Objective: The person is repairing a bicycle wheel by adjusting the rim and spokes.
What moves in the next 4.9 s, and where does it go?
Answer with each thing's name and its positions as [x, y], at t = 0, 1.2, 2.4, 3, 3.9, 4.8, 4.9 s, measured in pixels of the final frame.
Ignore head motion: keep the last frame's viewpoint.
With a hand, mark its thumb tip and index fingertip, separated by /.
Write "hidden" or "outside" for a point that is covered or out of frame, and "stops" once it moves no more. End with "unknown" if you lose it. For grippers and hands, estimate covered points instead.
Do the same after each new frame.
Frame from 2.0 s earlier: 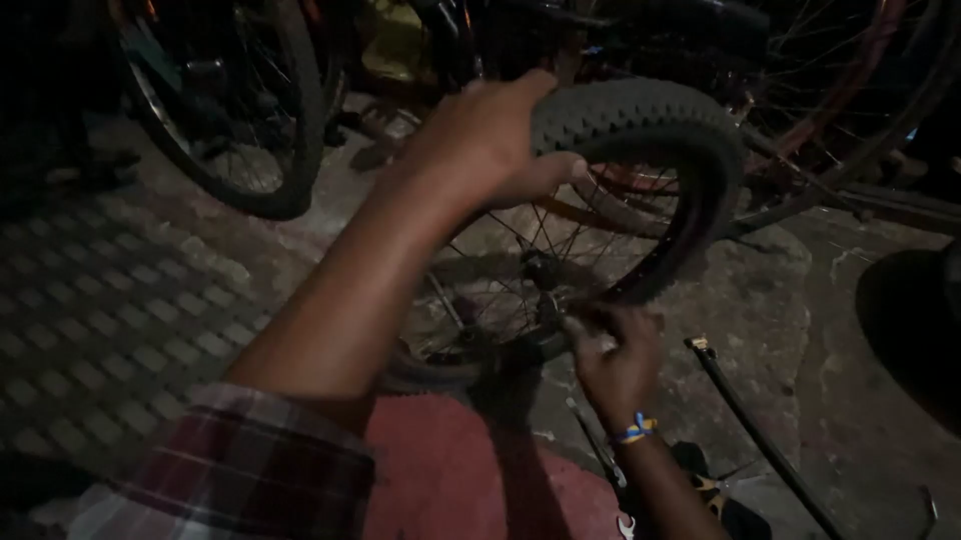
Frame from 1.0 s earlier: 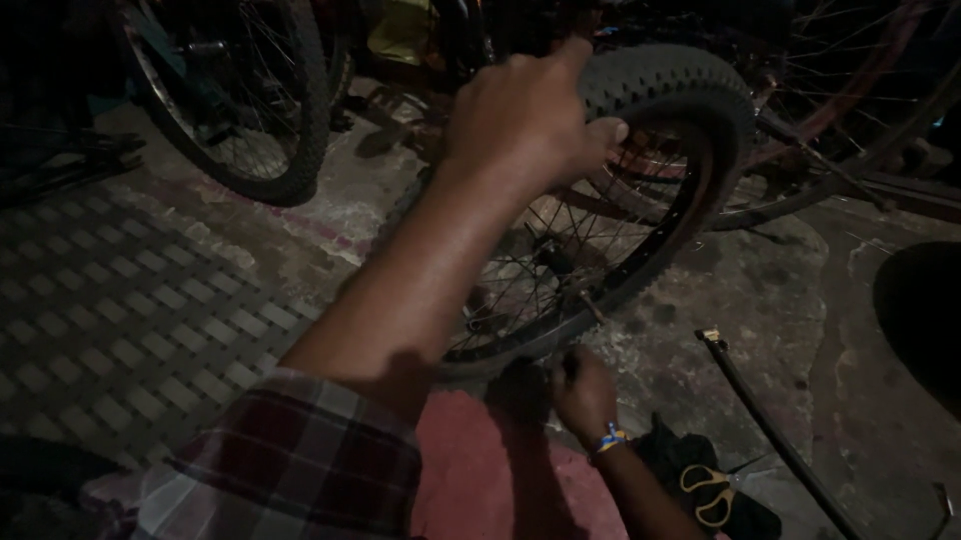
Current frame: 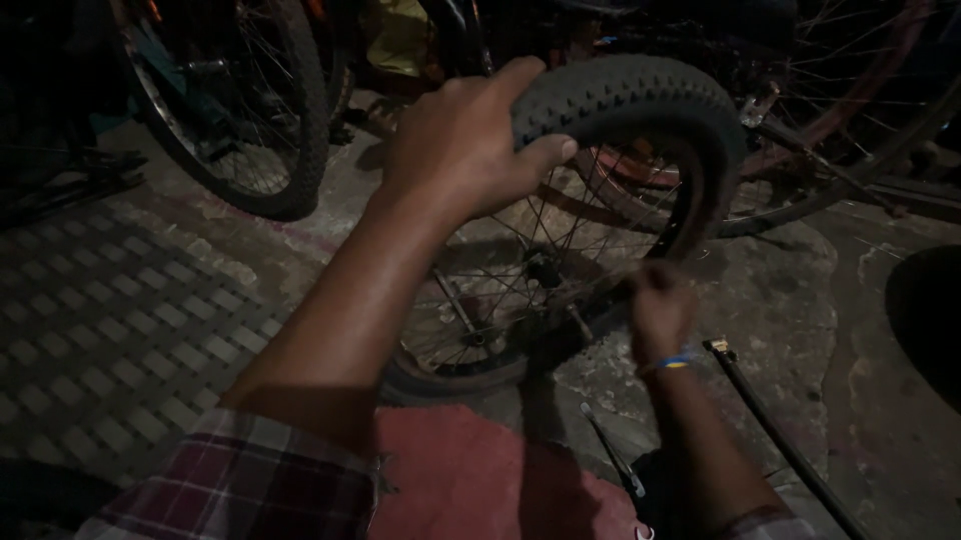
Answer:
small bicycle wheel with knobby tire: [548, 237] [534, 236] [580, 258] [562, 246] stops
yellow-handled scissors: [708, 495] [708, 495] hidden [601, 309] [591, 308] [568, 296] [600, 282]
left hand: [564, 152]/[533, 65] [524, 153]/[502, 73] [618, 216]/[595, 147] [554, 147]/[526, 113] [562, 139]/[527, 109] [571, 139]/[535, 115] [572, 137]/[535, 112]
right hand: [640, 270]/[648, 263] [770, 246]/[772, 241] [744, 474]/[751, 477] [623, 318]/[615, 303] [615, 325]/[621, 334] [590, 312]/[584, 296] [598, 281]/[593, 274]

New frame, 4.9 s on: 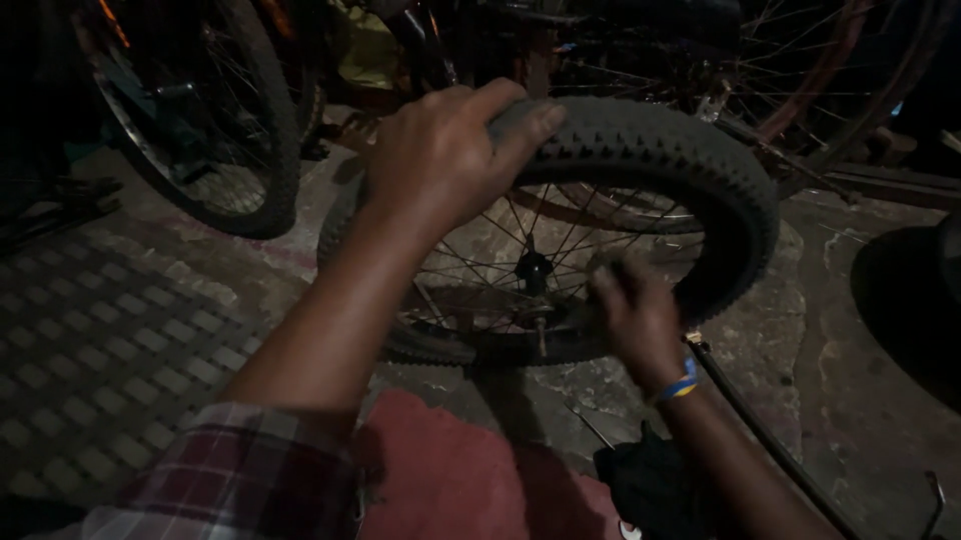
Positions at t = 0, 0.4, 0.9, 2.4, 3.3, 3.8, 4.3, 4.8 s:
small bicycle wheel with knobby tire: [544, 240] [537, 239] [532, 240] [517, 228] [505, 224] [504, 235] [504, 262] [502, 256]
yellow-handled scissors: [595, 278] [602, 291] [624, 324] [661, 290] [649, 221] [802, 193] [648, 70] [651, 198]
left hand: [553, 123]/[513, 101] [548, 121]/[508, 102] [519, 127]/[483, 96] [546, 87]/[479, 66] [501, 91]/[448, 66] [496, 86]/[456, 57] [540, 214]/[540, 175] [506, 172]/[497, 170]
right hand: [592, 276]/[587, 269] [593, 289]/[602, 287] [603, 326]/[619, 330] [659, 228]/[672, 217] [652, 142]/[657, 116] [787, 203]/[795, 179] [641, 104]/[630, 63] [675, 87]/[649, 82]

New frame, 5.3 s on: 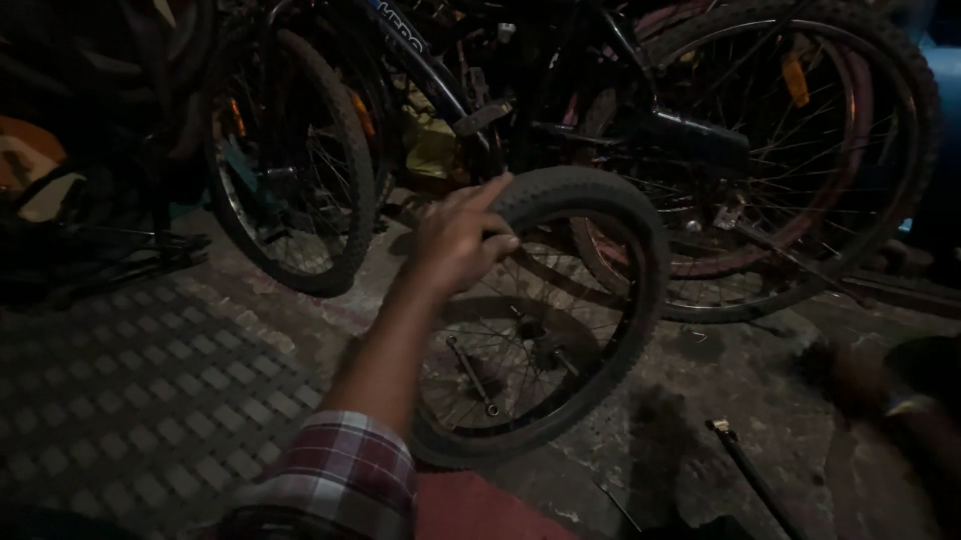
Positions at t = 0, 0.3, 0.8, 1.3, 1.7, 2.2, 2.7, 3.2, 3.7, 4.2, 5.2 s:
small bicycle wheel with knobby tire: [529, 318] [531, 318] [531, 322] [534, 317] [547, 318] [534, 307] [492, 313] [505, 313] [554, 309] [553, 304] [529, 298]
yellow-handled scissors: [676, 376] [677, 436] stops
left hand: [515, 247]/[508, 242] [532, 247]/[523, 241] [559, 253]/[552, 243] [495, 287]/[509, 177] [555, 276]/[539, 172] [518, 258]/[503, 160] [445, 268]/[433, 171] [461, 269]/[459, 169] [516, 292]/[532, 180] [515, 299]/[536, 181] [479, 280]/[478, 181]
right hand: [783, 387]/[782, 382] [672, 404]/[674, 383] [559, 299]/[555, 286] [655, 274]/[652, 267] [504, 394]/[497, 389] [641, 471]/[640, 461] [859, 297]/[862, 259] [886, 227]/[891, 241] [603, 341]/[600, 326] [574, 360]/[574, 343] [574, 367]/[579, 368]

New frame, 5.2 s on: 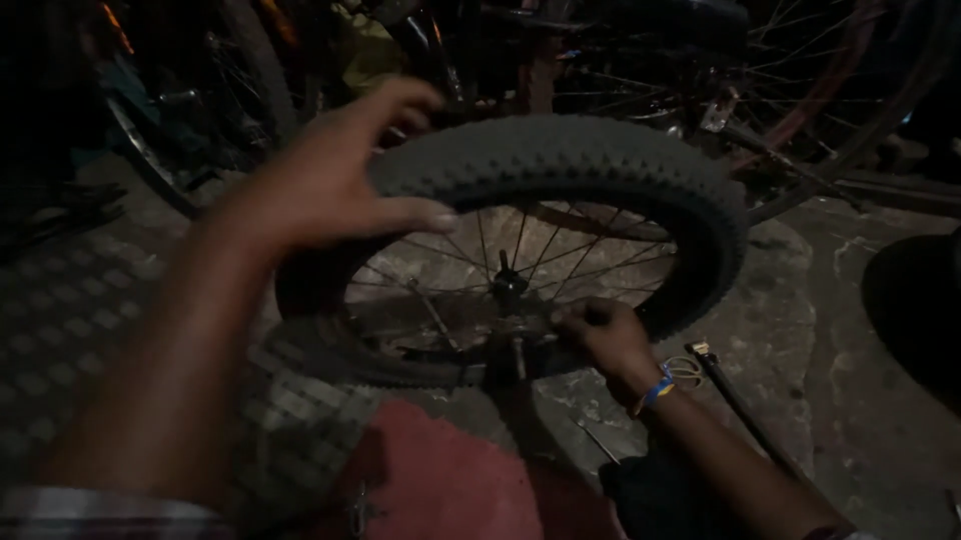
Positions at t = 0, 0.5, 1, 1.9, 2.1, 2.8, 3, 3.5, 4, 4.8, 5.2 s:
small bicycle wheel with knobby tire: [510, 255] [543, 265] [595, 251] [557, 263] [555, 265] [548, 265] [551, 264] [542, 264] [541, 258] [548, 265] [553, 258]
left hand: [447, 238]/[437, 108] [549, 268]/[548, 137] [623, 244]/[592, 126] [629, 174]/[550, 75] [622, 171]/[542, 74] [617, 172]/[539, 76] [625, 171]/[543, 71] [612, 170]/[532, 72] [610, 163]/[528, 69] [621, 190]/[541, 81] [582, 225]/[540, 101]
right hand: [563, 317]/[568, 317] [561, 335]/[559, 334] [529, 350]/[536, 350] [603, 301]/[617, 278] [587, 290]/[602, 250] [594, 328]/[595, 322] [584, 329]/[587, 325] [574, 312]/[566, 307] [575, 305]/[563, 309] [595, 312]/[589, 300] [653, 304]/[649, 298]

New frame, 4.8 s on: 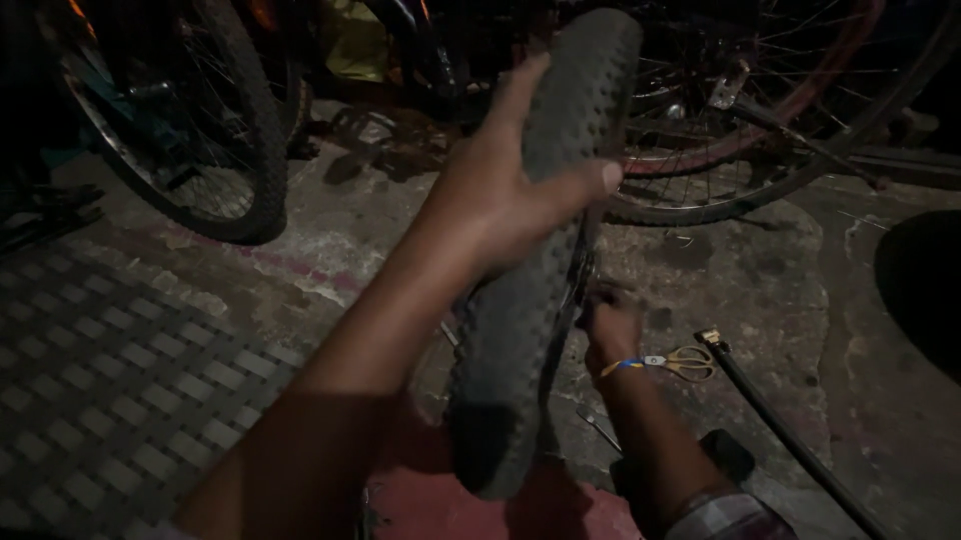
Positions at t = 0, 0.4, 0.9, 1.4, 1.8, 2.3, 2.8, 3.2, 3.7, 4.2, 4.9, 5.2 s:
small bicycle wheel with knobby tire: [538, 262] [542, 257] [540, 264] [536, 262] [530, 262] [533, 261] [538, 258] [542, 262] [543, 276] [549, 288] [596, 241] [605, 249]
left hand: [618, 176]/[525, 50] [574, 221]/[523, 74] [578, 223]/[533, 80] [568, 220]/[521, 78] [562, 223]/[520, 77] [562, 226]/[514, 76] [566, 231]/[531, 75] [564, 242]/[531, 77] [450, 293]/[452, 135] [593, 233]/[612, 119] [569, 226]/[533, 106] [598, 229]/[579, 127]
right hand: [594, 300]/[588, 287] [656, 292]/[651, 285] [590, 279]/[580, 267] [577, 282]/[568, 270] [606, 270]/[609, 253] [599, 285]/[593, 261] [592, 279]/[589, 266] [606, 252]/[612, 251] [610, 286]/[612, 286] [591, 323]/[599, 327] [638, 310]/[643, 292] [649, 315]/[647, 303]

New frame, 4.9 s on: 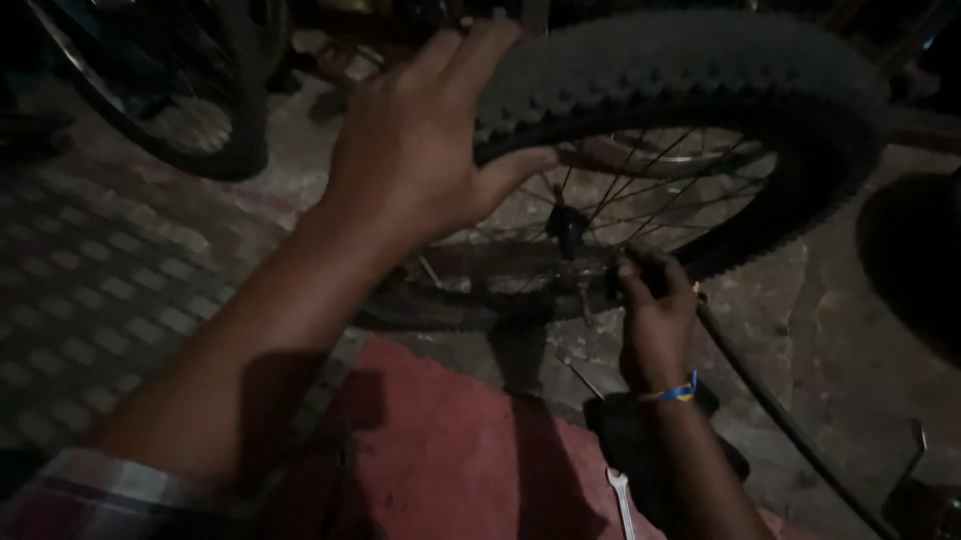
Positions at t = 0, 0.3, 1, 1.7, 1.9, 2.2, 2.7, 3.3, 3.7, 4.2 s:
small bicycle wheel with knobby tire: [578, 187] [587, 197] [601, 191] [620, 199] [616, 194] [620, 195] [619, 190] [610, 196] [566, 168] [582, 172]
left hand: [549, 170]/[509, 19] [580, 175]/[561, 44] [573, 182]/[556, 26] [560, 178]/[532, 50] [552, 177]/[515, 46] [548, 175]/[511, 53] [538, 170]/[502, 42] [506, 181]/[461, 52] [443, 153]/[384, 26] [486, 147]/[424, 24]
right hand: [623, 267]/[630, 248] [635, 272]/[634, 260] [676, 255]/[665, 257] [644, 268]/[645, 263] [654, 286]/[646, 284] [638, 262]/[645, 236] [609, 296]/[613, 283] [614, 292]/[610, 287] [631, 269]/[640, 274] [598, 234]/[604, 239]

